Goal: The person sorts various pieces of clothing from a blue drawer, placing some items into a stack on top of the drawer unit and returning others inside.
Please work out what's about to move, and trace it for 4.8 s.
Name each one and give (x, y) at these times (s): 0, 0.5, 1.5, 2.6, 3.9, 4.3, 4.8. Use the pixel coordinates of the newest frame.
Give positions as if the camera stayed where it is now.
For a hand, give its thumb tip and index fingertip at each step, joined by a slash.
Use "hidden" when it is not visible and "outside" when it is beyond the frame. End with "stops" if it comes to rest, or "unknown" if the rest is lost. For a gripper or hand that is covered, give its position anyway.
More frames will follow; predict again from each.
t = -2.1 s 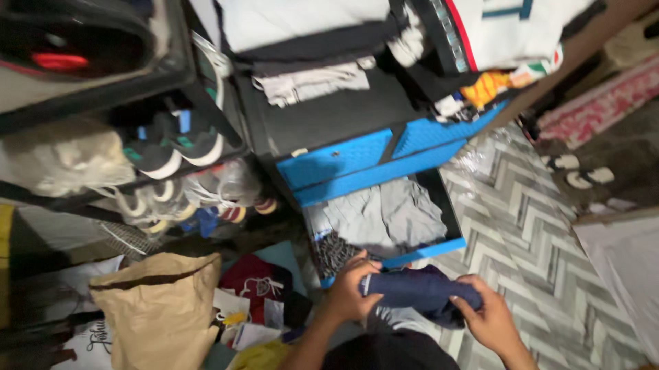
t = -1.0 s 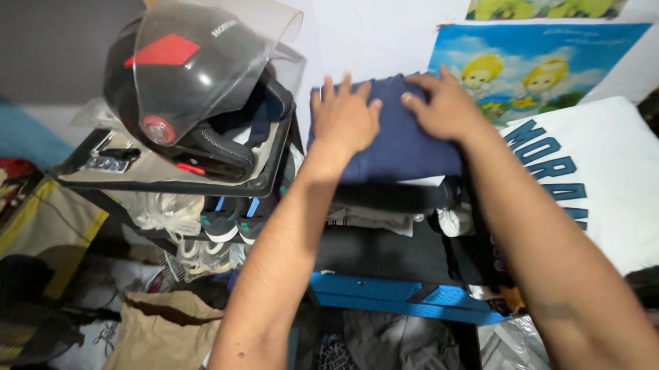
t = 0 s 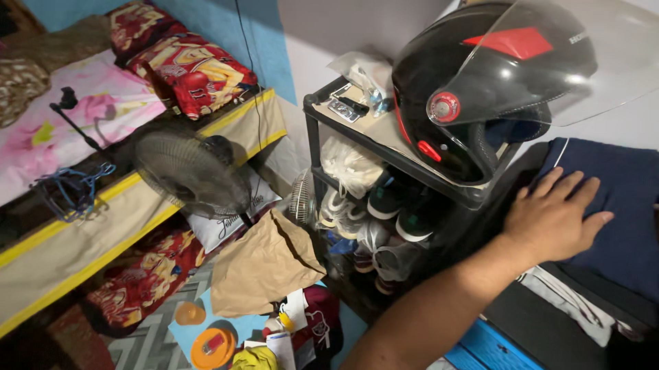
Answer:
left hand: (609, 219)/(596, 179) (525, 248)/(531, 212) (368, 141)/(375, 131) (352, 131)/(357, 127) outside outside outside

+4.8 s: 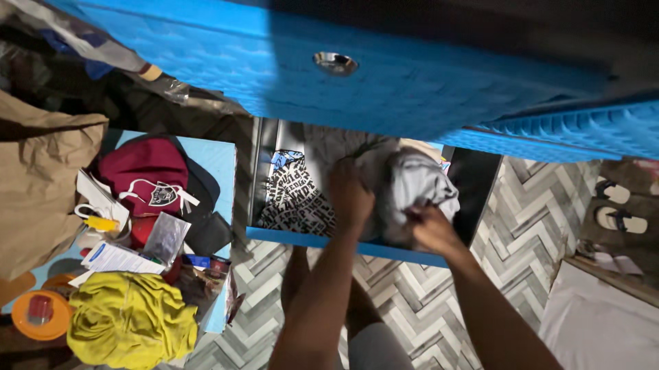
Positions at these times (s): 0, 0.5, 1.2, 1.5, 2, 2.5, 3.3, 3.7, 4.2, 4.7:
light gray shorts: (350, 170) (371, 183) (351, 350) outside outside outside outside hidden outside outside
gray T-shirt: (420, 190) (439, 194) (437, 265) stops
left hand: (364, 173)/(350, 155) (377, 166)/(350, 162) outside/(382, 318) (390, 362)/(375, 288) outside/(331, 309) (293, 317)/(286, 279) outside/(311, 355) outside/(248, 309) outside (298, 360)/(317, 325)
right hand: (408, 226)/(406, 213) (401, 211)/(409, 204) (428, 244)/(390, 236) (392, 312)/(362, 296) outside outside (338, 358)/(350, 330) outside outside outside/(376, 351)

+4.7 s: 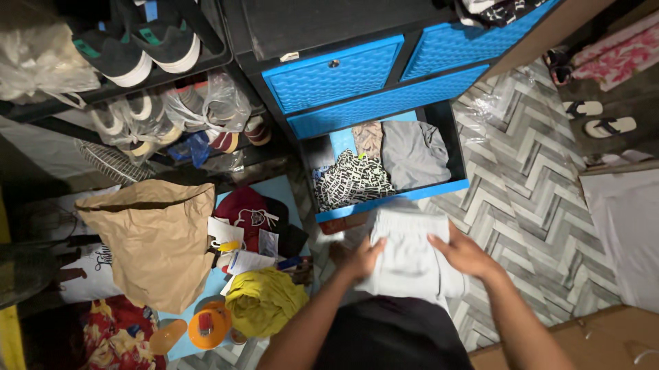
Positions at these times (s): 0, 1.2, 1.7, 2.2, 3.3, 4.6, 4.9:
light gray shorts: (410, 257) outside hidden hidden hidden hidden hidden
black-and-white lettered shorts: (352, 181) (352, 181) (352, 181) (352, 181) (350, 158) (402, 156) (387, 152)
left hand: (387, 240)/(390, 229) outside unknown

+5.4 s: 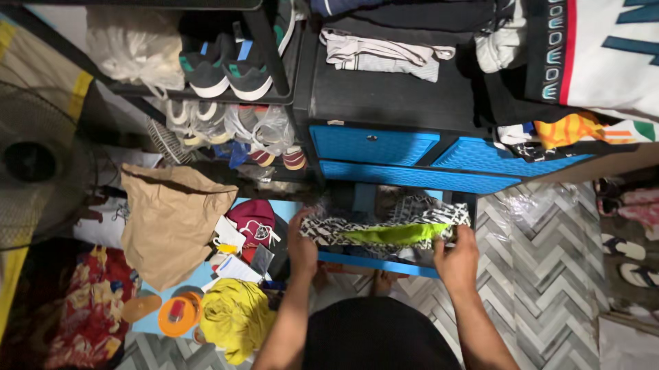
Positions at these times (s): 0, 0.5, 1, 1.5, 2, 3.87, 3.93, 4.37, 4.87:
black-and-white lettered shorts: (386, 228) (395, 240) (388, 246) (433, 226) (399, 333) (473, 67) (472, 17) hidden hidden
left hand: (308, 232)/(311, 213) (364, 259)/(361, 217) (368, 264)/(387, 205) (400, 243)/(401, 217) (360, 359)/(365, 342) (393, 59)/outside outside unknown
right hand: (443, 239)/(452, 231) (449, 234)/(453, 210) (407, 244)/(378, 213) (466, 239)/(466, 204) (419, 365)/(413, 336) (572, 81)/(610, 19) outside unknown

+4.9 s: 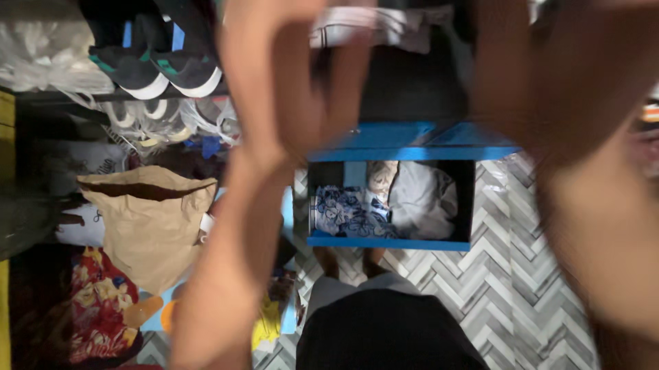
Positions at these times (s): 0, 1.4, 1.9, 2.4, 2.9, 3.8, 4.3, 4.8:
gray T-shirt: (423, 200) (432, 199) (371, 246) (362, 268) (652, 236) outside outside hidden
left hand: (368, 89)/(355, 84) (387, 231)/(386, 223) (383, 244)/(394, 240) (341, 243)/(357, 240) (440, 266)/(449, 215) outside outside (422, 213)/(415, 187)
right hand: (469, 87)/(474, 71) (447, 223)/(450, 223) (354, 306)/(353, 275) (405, 270)/(408, 244) outside outside unknown

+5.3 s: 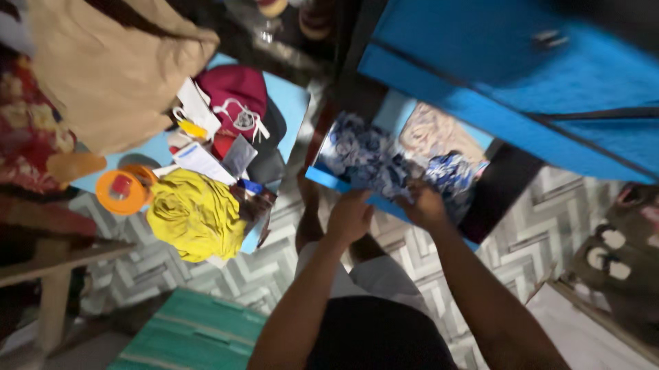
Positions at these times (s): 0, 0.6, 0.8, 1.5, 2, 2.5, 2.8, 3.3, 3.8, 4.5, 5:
blue floral shorts: (362, 156) (362, 142) (361, 147) (442, 196) (497, 352) outside hidden hidden hidden hidden hidden
left hand: (373, 206)/(371, 190) (369, 197)/(366, 178) (368, 193)/(364, 176) (403, 208)/(386, 170) (439, 209)/(429, 185) (395, 185)/(391, 157) (429, 344)/(416, 297) outside outside outside (527, 331)/(583, 288)
right hand: (397, 198)/(408, 183) (375, 190)/(380, 185) (371, 195)/(377, 185) (414, 216)/(427, 195) (455, 232)/(461, 231) (573, 313)/(572, 300) outside/(645, 363) outside outside/(572, 343) outside outside

